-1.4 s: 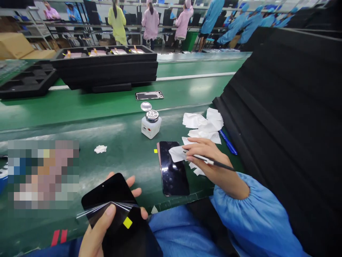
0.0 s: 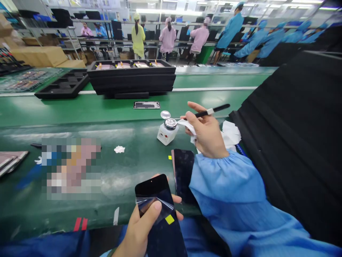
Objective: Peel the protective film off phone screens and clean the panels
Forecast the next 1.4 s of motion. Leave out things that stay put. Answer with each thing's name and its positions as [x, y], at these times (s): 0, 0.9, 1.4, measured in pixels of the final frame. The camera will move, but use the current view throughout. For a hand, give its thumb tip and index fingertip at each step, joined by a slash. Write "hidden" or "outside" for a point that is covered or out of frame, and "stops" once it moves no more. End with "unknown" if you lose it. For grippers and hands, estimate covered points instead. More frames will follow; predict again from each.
phone screen with peeling film: [159, 216] [133, 198] [139, 205]
black tweezers with white band: [207, 112] [236, 160] [237, 186]
white cleaning wipe: [188, 128] [222, 175] [192, 203]
left hand: [159, 198]/[172, 195] [139, 199]/[136, 178] [146, 205]/[160, 195]
right hand: [186, 114]/[186, 105] [216, 159]/[218, 153] [190, 188]/[190, 179]

